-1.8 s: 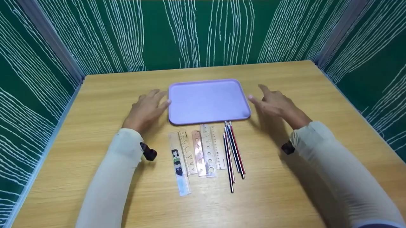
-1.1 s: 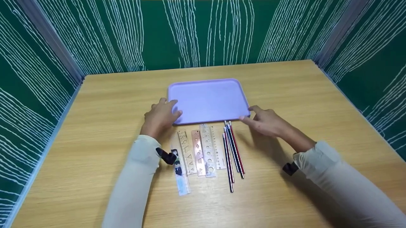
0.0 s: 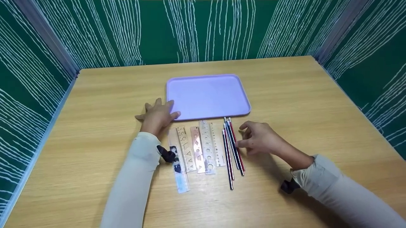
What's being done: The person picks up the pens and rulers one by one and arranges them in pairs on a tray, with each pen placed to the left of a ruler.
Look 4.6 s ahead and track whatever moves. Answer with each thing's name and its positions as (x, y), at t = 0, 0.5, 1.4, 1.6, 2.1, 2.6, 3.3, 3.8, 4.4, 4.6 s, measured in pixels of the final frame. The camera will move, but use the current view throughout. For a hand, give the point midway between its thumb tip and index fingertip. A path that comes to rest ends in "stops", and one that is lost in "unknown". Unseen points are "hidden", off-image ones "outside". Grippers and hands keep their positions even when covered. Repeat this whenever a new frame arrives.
red striped pencil: (237, 144) (237, 144) (241, 144) (240, 145) (240, 141) (235, 132) (226, 127) (218, 120) (208, 114) (204, 112)
right hand: (246, 137) (244, 140) (247, 140) (247, 142) (245, 137) (240, 128) (233, 125) (226, 119) (216, 113) (212, 111)

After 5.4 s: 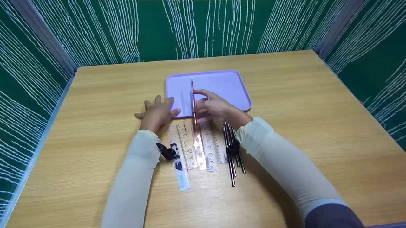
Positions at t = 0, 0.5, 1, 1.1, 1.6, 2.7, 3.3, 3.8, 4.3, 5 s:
red striped pencil: (193, 101) (190, 99) (186, 96) (186, 96) (183, 94) (181, 94) stops
right hand: (201, 100) (198, 97) (194, 95) (193, 95) (191, 94) (189, 95) (188, 99) (191, 99) (196, 94) (206, 109)

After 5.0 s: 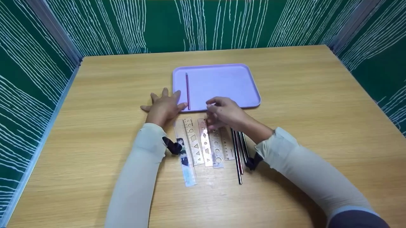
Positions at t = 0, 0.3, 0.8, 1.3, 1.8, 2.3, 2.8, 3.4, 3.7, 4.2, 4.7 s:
right hand: (215, 104) (219, 111) (224, 119) (230, 121) (232, 119) (231, 118) (229, 121) (228, 124) stops

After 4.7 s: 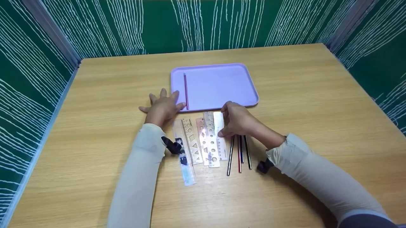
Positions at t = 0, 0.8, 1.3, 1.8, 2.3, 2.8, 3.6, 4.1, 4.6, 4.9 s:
small clear plastic ruler: (220, 136) (218, 134) (220, 128) (220, 125) (219, 118) (211, 112) (203, 99) (201, 95) (201, 93) (198, 90)
right hand: (229, 123) (226, 117) (227, 112) (227, 114) (227, 107) (221, 102) (213, 89) (210, 86) (210, 83) (208, 81)

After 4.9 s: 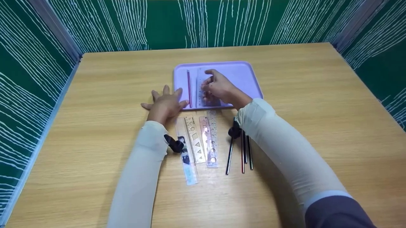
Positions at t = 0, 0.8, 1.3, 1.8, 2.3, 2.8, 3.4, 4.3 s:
right hand: (212, 78) (208, 80) (207, 84) (206, 86) (204, 87) (206, 88) (209, 87) (209, 86)

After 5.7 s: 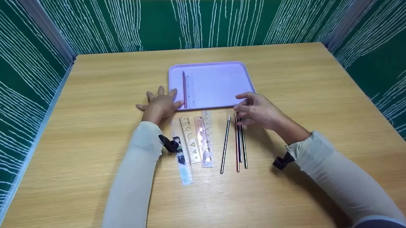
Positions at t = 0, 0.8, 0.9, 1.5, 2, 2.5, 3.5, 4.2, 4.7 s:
right hand: (243, 102) (251, 111) (251, 113) (248, 116) (247, 120) (247, 121) (251, 120) (251, 119) (249, 117)

